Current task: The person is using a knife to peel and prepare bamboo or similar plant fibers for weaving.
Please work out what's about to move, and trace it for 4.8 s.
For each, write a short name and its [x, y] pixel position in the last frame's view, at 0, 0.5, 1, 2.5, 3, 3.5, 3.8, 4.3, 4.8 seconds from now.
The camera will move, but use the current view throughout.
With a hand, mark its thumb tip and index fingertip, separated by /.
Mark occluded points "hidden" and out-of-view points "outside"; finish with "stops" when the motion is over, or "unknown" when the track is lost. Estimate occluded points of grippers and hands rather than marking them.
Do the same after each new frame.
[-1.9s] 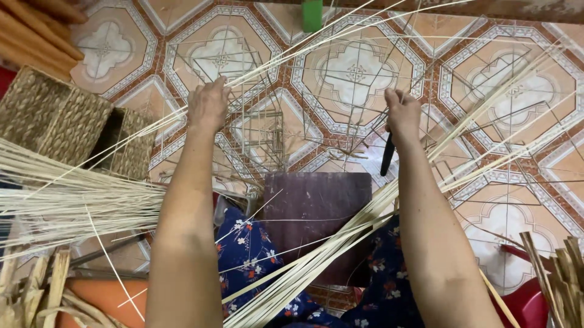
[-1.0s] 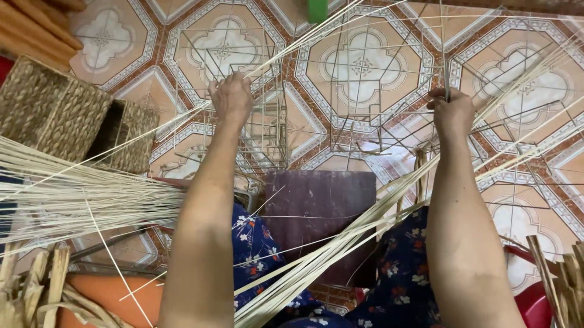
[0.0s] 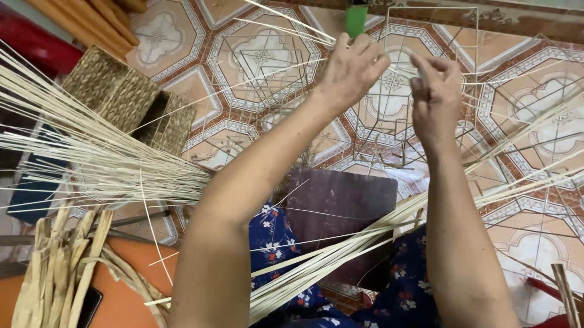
black-handled knife: [438, 73] [412, 83] [410, 84] [390, 92] [398, 90] [369, 97] [382, 96] [415, 97] [407, 99]
bunch of thin split bamboo strips: [388, 67] [391, 77] [386, 77] [361, 86] [378, 91] [347, 97] [357, 93] [378, 95] [378, 99]
left hand: [371, 65]/[380, 57] [368, 114]/[365, 100] [285, 74]/[290, 75] [342, 89]/[348, 83] [254, 104]/[259, 106] [291, 82]/[298, 70] [285, 66]/[298, 56] [185, 63]/[193, 49] [178, 45]/[197, 43]
right hand: [416, 76]/[414, 58] [394, 78]/[393, 74] [391, 83]/[391, 75] [366, 90]/[363, 87] [375, 92]/[373, 91] [352, 103]/[353, 100] [369, 101]/[368, 99] [400, 101]/[397, 97] [388, 105]/[385, 101]

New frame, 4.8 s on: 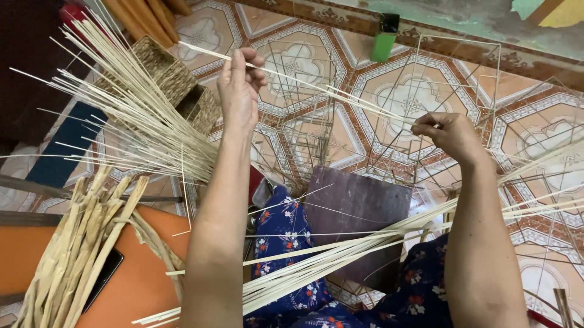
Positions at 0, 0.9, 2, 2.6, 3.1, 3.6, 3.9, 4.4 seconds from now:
black-handled knife: [436, 126] [393, 124] [472, 133] hidden hidden [451, 159] [458, 146] [463, 148]
bunch of thin split bamboo strips: [411, 122] [411, 134] [390, 104] [334, 65] [348, 76] [342, 80] [356, 93] [373, 83]
left hand: [236, 52]/[251, 53] [332, 102]/[340, 86] [230, 62]/[238, 64] [161, 83]/[173, 77] [194, 106]/[203, 100] [227, 89]/[236, 91] [239, 92]/[246, 92] [269, 86]/[276, 85]
right hand: [417, 129]/[414, 126] [378, 128]/[378, 124] [431, 131]/[431, 130] unknown

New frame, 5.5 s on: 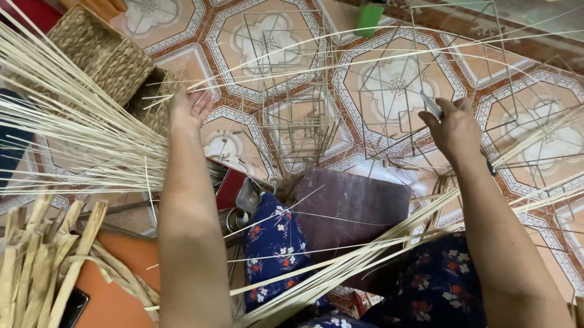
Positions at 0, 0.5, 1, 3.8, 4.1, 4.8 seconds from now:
black-handled knife: [454, 129] [441, 119] [414, 128] hidden [455, 229] [401, 286]
bunch of thin split bamboo strips: [347, 53] [339, 45] [340, 39] [106, 266] [106, 257] [157, 218]
left hand: [180, 85]/[188, 90] [209, 93]/[213, 101] [320, 26]/outside outside outside [177, 289]/[177, 274]
right hand: [421, 117]/[438, 102] [420, 114]/[431, 106] [397, 121]/[402, 111] unknown

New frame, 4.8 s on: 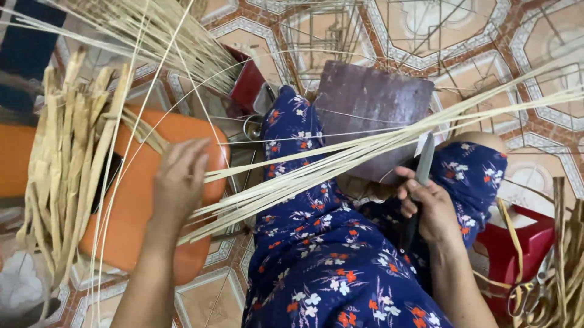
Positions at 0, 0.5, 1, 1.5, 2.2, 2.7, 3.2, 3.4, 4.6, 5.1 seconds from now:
black-handled knife: [417, 191] [418, 208] [417, 201] [428, 191] [419, 180] [424, 201] [392, 206] [391, 201] [393, 207] [390, 206]
single long bamboo strip: hidden hidden [380, 66] [414, 139] [433, 156] [431, 161] [435, 154] [432, 155] [421, 155] [423, 158]
left hand: [206, 157]/[207, 141] [264, 140]/[276, 120] [265, 99]/[268, 95] [343, 172]/[360, 164] [424, 239]/[444, 232] [400, 164]/[405, 152] [395, 171]/[407, 158] [394, 178]/[407, 164] [391, 179]/[404, 169] [387, 181]/[398, 174]
right hand: [412, 183]/[399, 171] [412, 196]/[401, 185] [410, 192]/[400, 181] [423, 183]/[405, 168] [418, 159]/[410, 170] [434, 197]/[417, 167] [387, 219]/[404, 168] [387, 216]/[402, 168] [394, 211]/[396, 175] [391, 212]/[392, 177]

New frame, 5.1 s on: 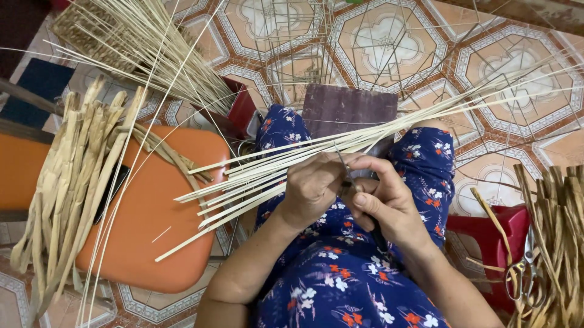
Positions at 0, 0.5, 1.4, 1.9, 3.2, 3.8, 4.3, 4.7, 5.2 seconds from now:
black-handled knife: [355, 191] [364, 190] [353, 192] [354, 191] [353, 203] [354, 204] [381, 179] [363, 193] [366, 192]
single long bamboo strip: [374, 144] [380, 144] [371, 143] [364, 148] [371, 150] [377, 153] [411, 145] [400, 148] [406, 147]
left hand: [349, 169]/[355, 159] [352, 167]/[359, 157] [357, 176]/[357, 156] [342, 174]/[351, 157] [345, 187]/[337, 181] [334, 204]/[328, 199] [270, 217]/[266, 200] [333, 201]/[343, 191] [309, 212]/[317, 195]
right hand: [357, 196]/[353, 166] [366, 191]/[357, 159] [349, 198]/[350, 168] [350, 196]/[351, 169] [350, 209]/[342, 183] [346, 209]/[342, 184] [370, 181]/[373, 162] [345, 196]/[352, 172] [347, 194]/[353, 170]

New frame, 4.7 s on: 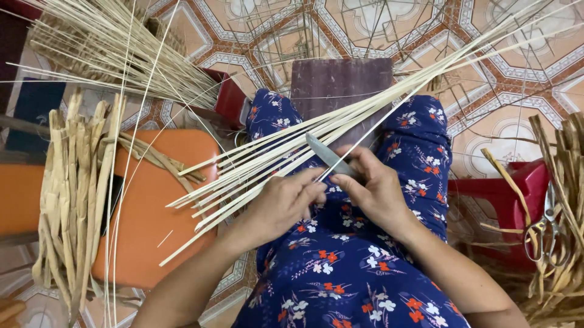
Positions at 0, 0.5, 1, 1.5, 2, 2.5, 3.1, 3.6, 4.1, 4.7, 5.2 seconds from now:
black-handled knife: [352, 171] [357, 169] [365, 165] [428, 137] [368, 163] [381, 156] [410, 139] [374, 162] [402, 145] [376, 163] [396, 154]
single long bamboo strip: [383, 118] [390, 117] [395, 116] [431, 123] [379, 131] [383, 138] [402, 131] [371, 145] [393, 139] [369, 151] [385, 147]
left hand: [321, 185]/[332, 173] [300, 199]/[306, 181] [277, 230]/[282, 210] [238, 258]/[250, 236] [336, 175]/[347, 182] [318, 195]/[325, 212] [268, 235]/[279, 235] [344, 170]/[353, 183] [308, 207]/[316, 216] [316, 195]/[330, 199] [323, 197]/[333, 207]
right hand: [335, 177]/[338, 152] [337, 175]/[340, 149] [348, 170]/[351, 147] [417, 135]/[423, 118] [351, 167]/[355, 147] [365, 158]/[369, 138] [397, 140]/[403, 122] [357, 165]/[360, 147] [389, 147]/[395, 132] [359, 167]/[364, 147] [382, 155]/[386, 137]

